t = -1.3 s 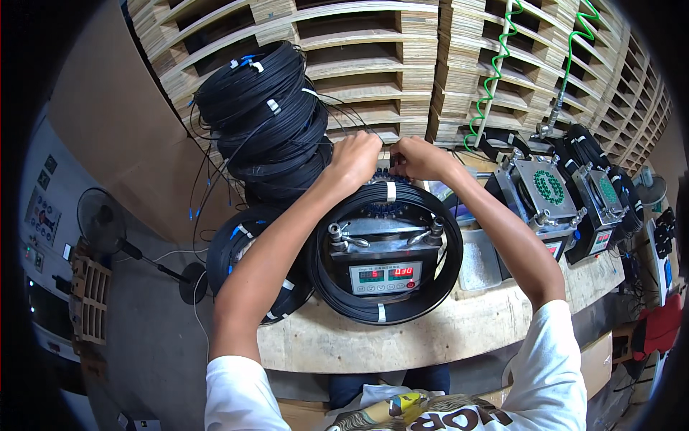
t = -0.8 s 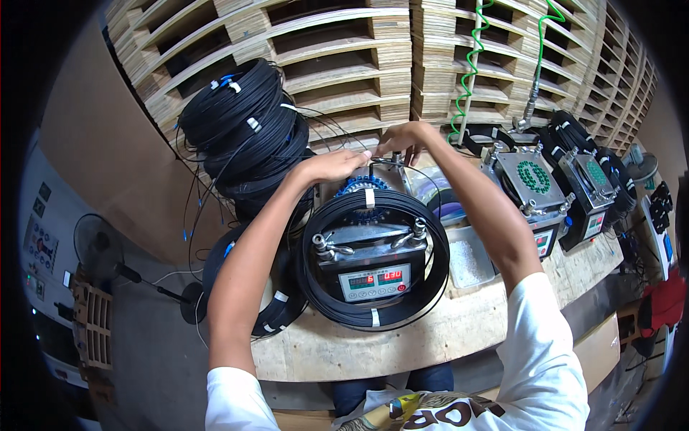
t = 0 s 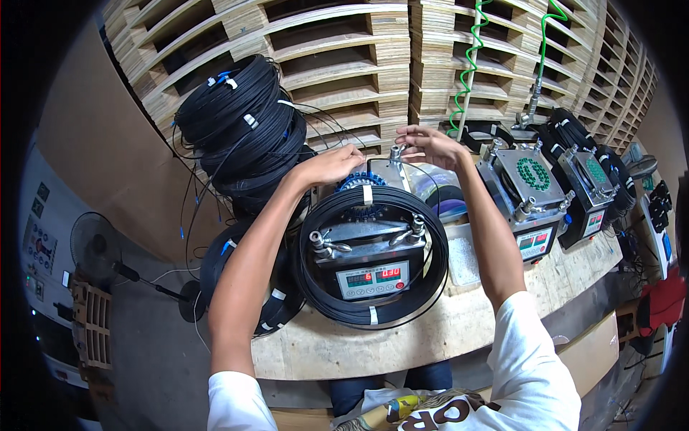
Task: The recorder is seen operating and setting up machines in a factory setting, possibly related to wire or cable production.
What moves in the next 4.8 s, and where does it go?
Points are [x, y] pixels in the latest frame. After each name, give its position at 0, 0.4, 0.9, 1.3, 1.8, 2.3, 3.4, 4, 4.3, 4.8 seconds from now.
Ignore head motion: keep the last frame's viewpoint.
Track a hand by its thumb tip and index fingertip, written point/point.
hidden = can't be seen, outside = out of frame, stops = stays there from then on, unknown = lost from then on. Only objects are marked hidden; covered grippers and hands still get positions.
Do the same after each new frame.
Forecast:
left hand: [360, 157]/[359, 157] [361, 158]/[358, 161] [356, 138]/[361, 146] [331, 135]/[347, 145] [300, 141]/[305, 148] [312, 151]/[313, 165] [322, 261]/[319, 246] [310, 257]/[305, 246] stops
right hand: [406, 137]/[399, 133] [396, 133]/[393, 138] [403, 137]/[397, 129] [402, 180]/[412, 134] [399, 183]/[411, 136] [400, 181]/[411, 138] [418, 240]/[411, 222] [413, 241]/[409, 218] [405, 248]/[404, 219] [425, 243]/[427, 237]

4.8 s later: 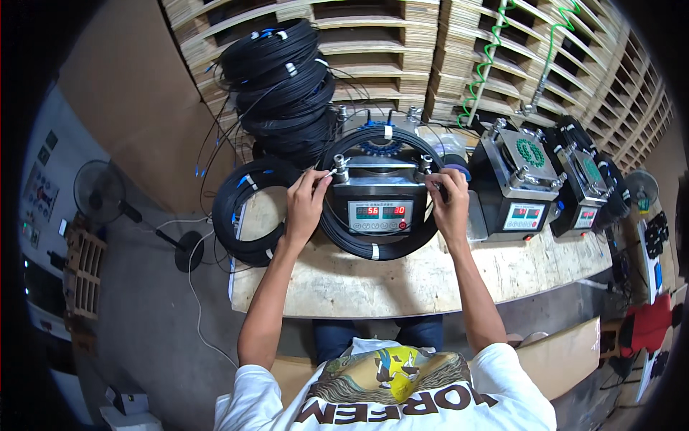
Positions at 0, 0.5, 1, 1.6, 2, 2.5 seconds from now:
left hand: [327, 179]/[324, 177] [329, 178]/[324, 178] [328, 179]/[323, 176] [329, 179]/[323, 179] [335, 198]/[308, 173] [338, 211]/[307, 196]
right hand: [430, 185]/[432, 179] [437, 177]/[447, 182] [432, 182]/[446, 177] [436, 180]/[447, 178] [440, 200]/[460, 178] [397, 229]/[445, 217]

